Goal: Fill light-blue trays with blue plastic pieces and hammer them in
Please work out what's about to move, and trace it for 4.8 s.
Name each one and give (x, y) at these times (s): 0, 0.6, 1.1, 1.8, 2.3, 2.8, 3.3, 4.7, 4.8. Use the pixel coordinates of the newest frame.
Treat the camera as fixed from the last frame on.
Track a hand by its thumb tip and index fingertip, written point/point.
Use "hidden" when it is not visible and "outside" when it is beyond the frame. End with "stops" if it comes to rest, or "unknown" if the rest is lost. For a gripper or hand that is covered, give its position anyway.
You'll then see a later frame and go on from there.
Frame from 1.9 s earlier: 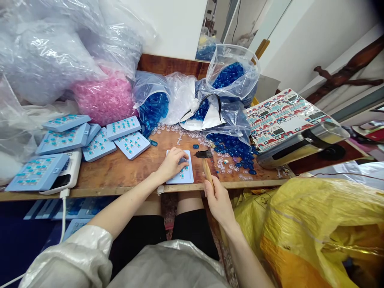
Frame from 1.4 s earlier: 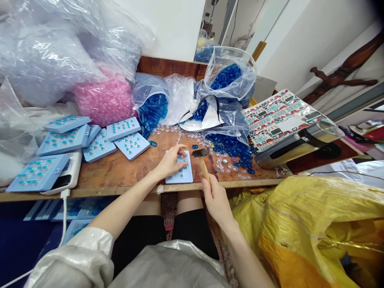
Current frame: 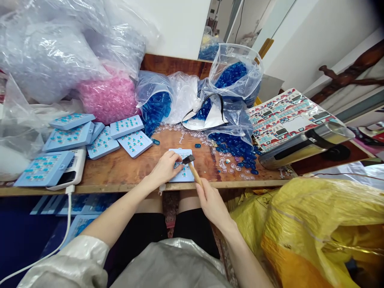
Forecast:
wooden-handled hammer: (195, 173) (204, 170) (208, 172) (209, 170) (219, 172) (226, 175) (224, 175) (206, 167) (209, 168)
left hand: (182, 165)/(181, 164) (180, 158)/(179, 154) (171, 135)/(171, 137) (188, 150)/(191, 151) (201, 163)/(203, 162) (189, 153)/(191, 151) (189, 156)/(191, 154) (163, 144)/(167, 145) (166, 146)/(169, 146)
right hand: (200, 185)/(195, 182) (204, 183)/(200, 177) (209, 184)/(204, 180) (209, 183)/(205, 179) (217, 182)/(212, 177) (224, 184)/(219, 178) (222, 185)/(218, 178) (208, 177)/(203, 174) (209, 178)/(205, 174)

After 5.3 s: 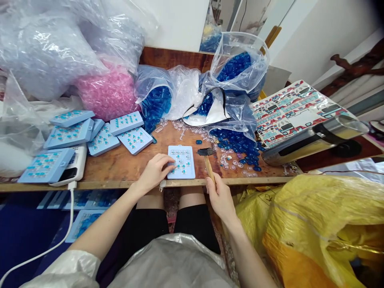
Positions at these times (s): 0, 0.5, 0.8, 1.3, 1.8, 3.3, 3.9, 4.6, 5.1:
wooden-handled hammer: (209, 167) (197, 169) (187, 172) (202, 171) (206, 173) (212, 175) (211, 176) (205, 174) (192, 175)
left hand: (174, 166)/(174, 164) (174, 168)/(173, 166) (176, 169)/(170, 161) (174, 133)/(181, 130) (181, 159)/(181, 157) (179, 132)/(181, 134) (183, 167)/(188, 163) (177, 168)/(178, 164) (177, 168)/(178, 160)
right hand: (209, 179)/(204, 175) (199, 182)/(194, 175) (193, 185)/(188, 182) (204, 185)/(198, 178) (207, 186)/(202, 180) (213, 188)/(207, 182) (211, 189)/(206, 183) (206, 188)/(200, 181) (199, 189)/(193, 183)

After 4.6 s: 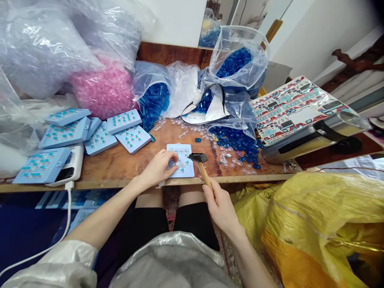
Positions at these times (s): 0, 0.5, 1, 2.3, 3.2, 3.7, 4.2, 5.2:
wooden-handled hammer: (203, 173) (190, 173) (209, 172) (190, 173) (204, 176) (195, 179) (193, 179) (214, 176)
right hand: (205, 186)/(199, 179) (198, 187)/(192, 182) (210, 185)/(205, 180) (197, 188)/(191, 183) (205, 189)/(201, 185) (198, 193)/(193, 185) (195, 193)/(189, 185) (213, 189)/(208, 181)

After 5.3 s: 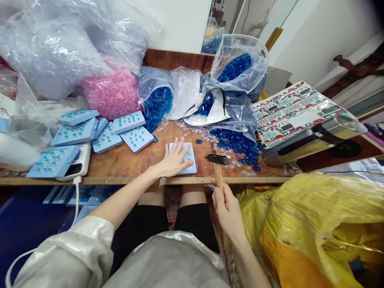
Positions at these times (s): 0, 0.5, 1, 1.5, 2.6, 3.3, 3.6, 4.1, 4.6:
wooden-handled hammer: (218, 176) (223, 177) (219, 176) (215, 176) (203, 168) (197, 156) (211, 163) (213, 175) (215, 173)
long blue plastic piece: hidden hidden hidden (175, 144) (179, 151) stops
left hand: (192, 160)/(191, 144) (160, 141)/(165, 131) (155, 140)/(160, 142) (176, 147)/(175, 142) (174, 153)/(177, 150) (176, 153)/(179, 152) (177, 184)/(182, 187) (178, 224)/(180, 222) (159, 124)/(162, 124)
right hand: (216, 188)/(211, 181) (221, 189)/(216, 182) (217, 187)/(213, 181) (214, 187)/(210, 182) (203, 178)/(200, 173) (199, 166)/(195, 165) (210, 175)/(205, 170) (212, 185)/(207, 178) (213, 184)/(209, 178)

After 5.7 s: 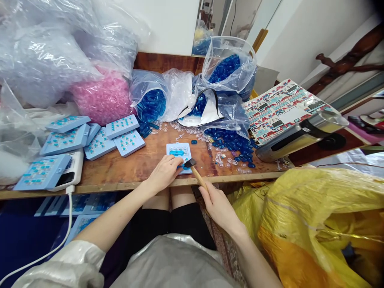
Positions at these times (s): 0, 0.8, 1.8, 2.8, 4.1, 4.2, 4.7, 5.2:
wooden-handled hammer: (198, 176) (226, 176) (201, 172) (187, 165) (212, 162) (212, 162) (211, 163) (201, 168)
small blue plastic piece: hidden hidden hidden hidden (198, 120) (192, 128) (188, 155) (186, 153)
left hand: (182, 169)/(181, 168) (218, 140)/(221, 142) (174, 158)/(174, 156) (173, 158)/(172, 157) (196, 119)/(197, 119) (192, 124)/(193, 124) (188, 158)/(192, 155) (186, 157)/(189, 153)
right hand: (205, 188)/(199, 184) (224, 188)/(219, 183) (201, 183)/(198, 177) (191, 175)/(187, 173) (212, 171)/(205, 168) (211, 171)/(205, 167) (209, 171)/(203, 167) (206, 178)/(201, 177)

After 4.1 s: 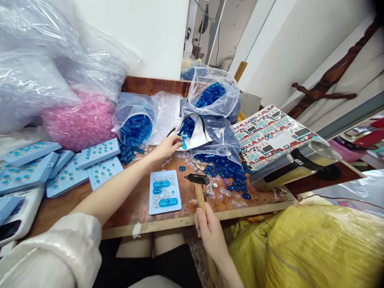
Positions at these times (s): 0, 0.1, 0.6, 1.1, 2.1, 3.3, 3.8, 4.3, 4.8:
wooden-handled hammer: (200, 196) (200, 197) (198, 199) (186, 206) (186, 207) (168, 215) (168, 221) (171, 219) (192, 222)
light-blue plastic tray: (164, 192) (164, 192) (164, 192) (164, 192) (162, 193) outside outside hidden hidden
light-blue plastic tray: (98, 152) (98, 152) (98, 152) (98, 152) (98, 152) (98, 152) (98, 152) (100, 151) (154, 190)
small blue plastic piece: (184, 145) (177, 154) (172, 188) (170, 186) hidden hidden hidden hidden hidden
left hand: (182, 144)/(183, 143) (177, 151)/(179, 150) (171, 193)/(177, 188) (169, 190)/(174, 185) (155, 187)/(155, 172) outside outside (97, 163)/(99, 148) (129, 193)/(151, 187)
right hand: (199, 209)/(192, 202) (198, 209)/(192, 202) (195, 210)/(190, 203) (191, 223)/(187, 218) (181, 198)/(175, 201) (164, 210)/(161, 210) (165, 210)/(161, 210) (168, 213)/(161, 213) (193, 209)/(186, 209)

